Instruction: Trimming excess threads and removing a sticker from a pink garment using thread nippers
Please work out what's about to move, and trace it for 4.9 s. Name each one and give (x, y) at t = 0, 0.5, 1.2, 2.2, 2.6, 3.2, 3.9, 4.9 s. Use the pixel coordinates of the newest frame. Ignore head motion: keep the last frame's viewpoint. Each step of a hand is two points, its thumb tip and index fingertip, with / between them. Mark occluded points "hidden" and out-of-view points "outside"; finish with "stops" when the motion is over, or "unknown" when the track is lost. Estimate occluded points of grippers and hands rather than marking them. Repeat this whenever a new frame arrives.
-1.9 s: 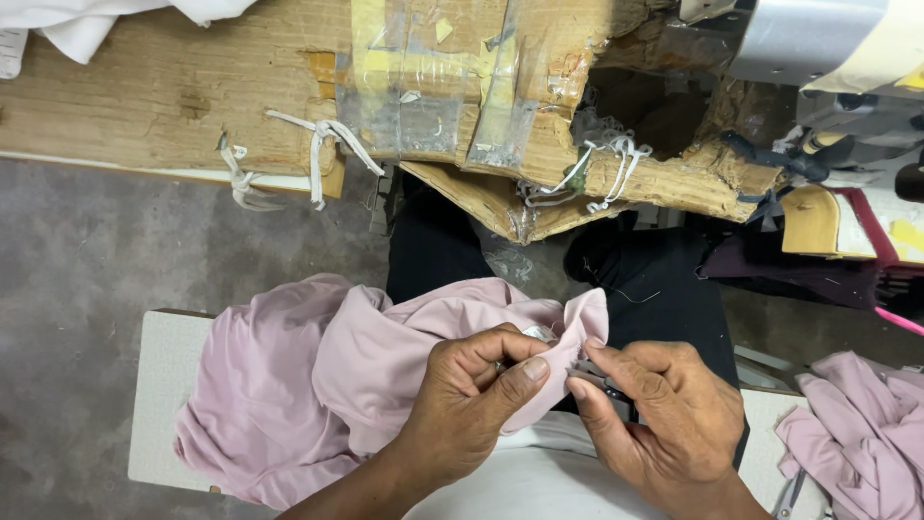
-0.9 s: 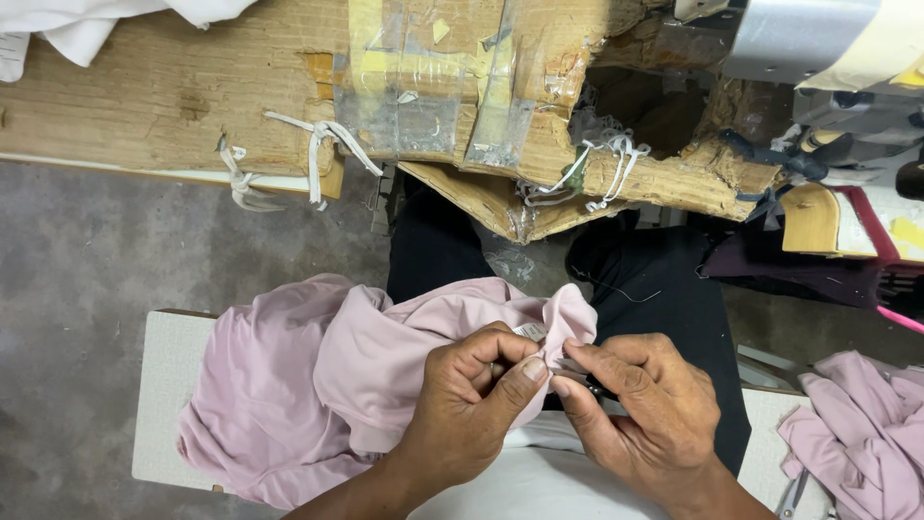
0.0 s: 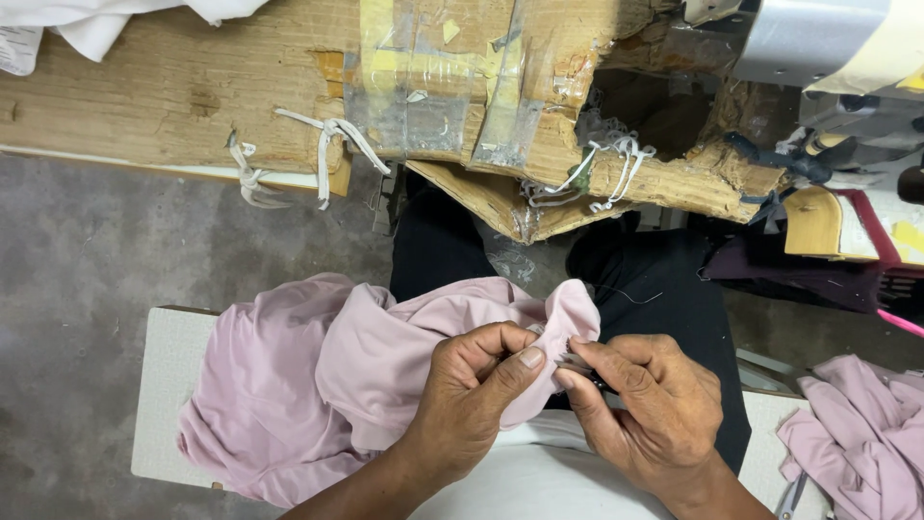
metal thread nippers: (589, 376) (591, 375) (594, 374) (594, 375) (625, 395) (594, 393) (617, 401) (628, 410)
left hand: (542, 355)/(548, 366) (543, 361)/(540, 379) (541, 357)/(549, 361) (541, 350)/(545, 362) (538, 351)/(539, 367) (555, 351)/(543, 380) (556, 355)/(546, 387) (562, 366)/(557, 395)
right hand: (562, 368)/(581, 339) (567, 371)/(570, 346) (565, 366)/(580, 338) (564, 364)/(578, 336) (588, 399)/(609, 356) (569, 386)/(567, 387) (566, 383)/(569, 376) (579, 393)/(582, 381)

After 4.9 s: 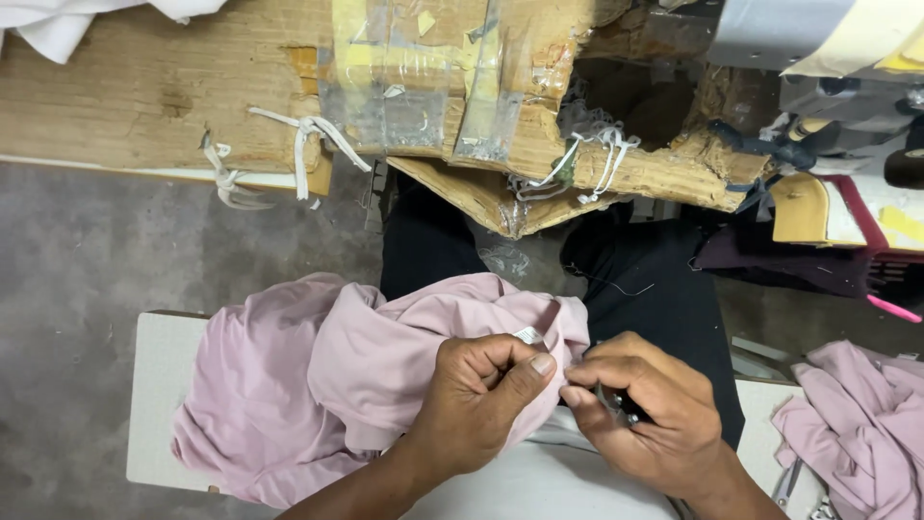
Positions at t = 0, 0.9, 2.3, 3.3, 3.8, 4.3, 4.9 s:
metal thread nippers: (618, 404) (623, 401) (599, 395) (583, 391) (589, 388) (588, 386) (583, 403)
right hand: (569, 388)/(571, 377) (584, 415)/(599, 348) (570, 396)/(582, 360) (552, 394)/(562, 366) (561, 388)/(575, 363) (559, 379)/(574, 360) (546, 406)/(558, 386)

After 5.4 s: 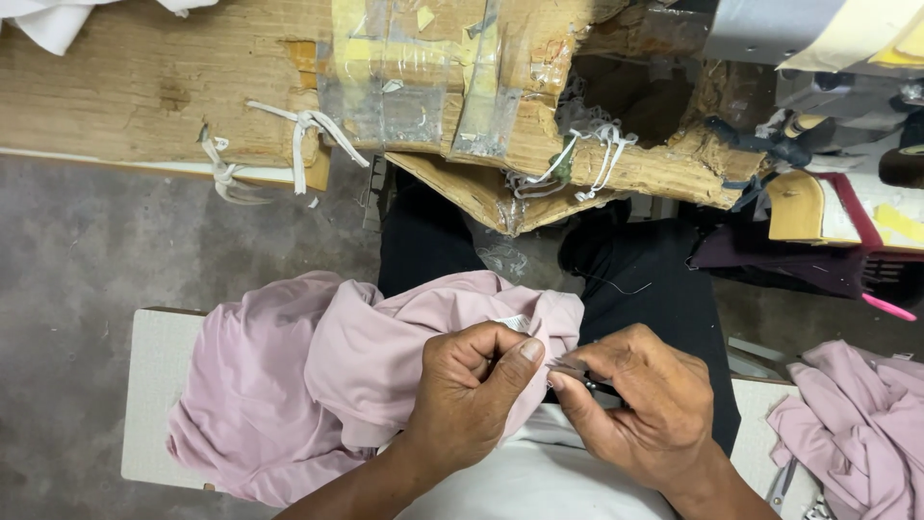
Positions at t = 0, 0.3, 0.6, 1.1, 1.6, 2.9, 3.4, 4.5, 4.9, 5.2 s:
metal thread nippers: (582, 376) (580, 375) (578, 378) (591, 390) (604, 402) (609, 426) (609, 415) (604, 479) (618, 437) (601, 424)
left hand: (538, 345)/(531, 377) (536, 344)/(535, 374) (536, 350)/(534, 379) (546, 359)/(537, 387) (539, 353)/(534, 383) (545, 366)/(533, 398) (560, 379)/(542, 406) (518, 360)/(524, 340) (545, 387)/(525, 321) (545, 387)/(530, 313)
right hand: (549, 372)/(568, 364) (546, 370)/(568, 360) (542, 378)/(560, 360) (549, 457)/(576, 446) (535, 405)/(564, 380) (578, 391)/(580, 373) (570, 409)/(577, 416) (563, 433)/(564, 420) (550, 422)/(572, 390) (556, 387)/(562, 369)

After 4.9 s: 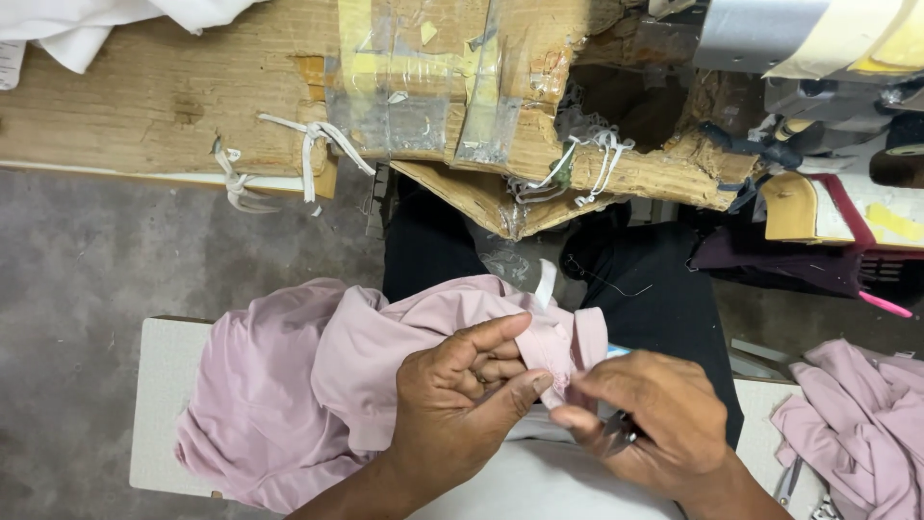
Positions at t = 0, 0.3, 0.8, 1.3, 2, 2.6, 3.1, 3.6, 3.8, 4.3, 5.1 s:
pink garment: (419, 335) (418, 337) (419, 340) (418, 333) (425, 338) (432, 335) (436, 331) (455, 344) (456, 347) (461, 352) (641, 282)
metal thread nippers: (618, 432) (602, 420) (662, 364) (657, 337) (623, 399) (662, 385) (651, 384) (623, 472) (627, 486) (616, 484) (889, 363)
left hand: (546, 385)/(526, 321) (546, 385)/(530, 313) (551, 392)/(537, 323) (534, 377)/(506, 312) (526, 383)/(496, 352) (534, 374)/(568, 353) (552, 400)/(571, 370) (548, 428)/(561, 421) (555, 429)/(551, 437) (517, 425)/(527, 408) (762, 42)/(778, 30)
right hand: (551, 418)/(572, 387) (557, 385)/(562, 367) (636, 335)/(636, 344) (614, 320)/(618, 318) (606, 380)/(598, 363) (621, 380)/(621, 376) (598, 379)/(609, 385) (610, 428)/(600, 410) (611, 441)/(605, 423) (626, 448)/(603, 421) (829, 280)/(768, 278)

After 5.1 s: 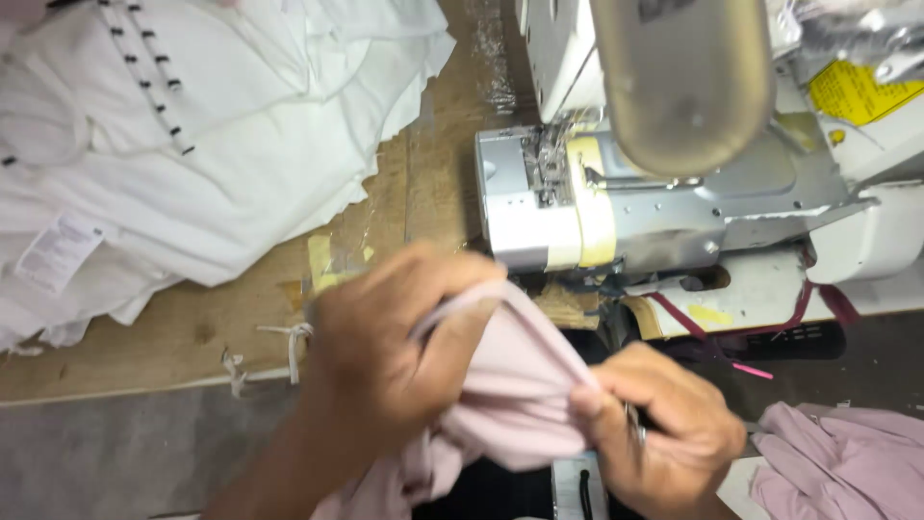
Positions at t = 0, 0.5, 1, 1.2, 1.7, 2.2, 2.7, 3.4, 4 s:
pink garment: (476, 412) (482, 270) (465, 261) (465, 264) (476, 264) (480, 291) (480, 287) (481, 274) (477, 288)
metal thread nippers: (635, 429) (626, 352) (619, 286) (616, 272) (618, 262) (609, 262) (607, 285) (618, 283) (618, 278)
left hand: (480, 298)/(490, 288) (522, 135)/(548, 116) (518, 120)/(517, 129) (525, 115)/(539, 113) (523, 114)/(520, 98) (512, 195)/(521, 199) (509, 175)/(515, 185) (526, 155)/(520, 147) (519, 173)/(531, 174)
right hand: (584, 387)/(574, 387) (582, 248)/(596, 220) (576, 243)/(592, 238) (573, 237)/(576, 286) (567, 230)/(583, 294) (568, 231)/(579, 279) (561, 252)/(560, 272) (572, 255)/(578, 277) (578, 241)/(588, 262)

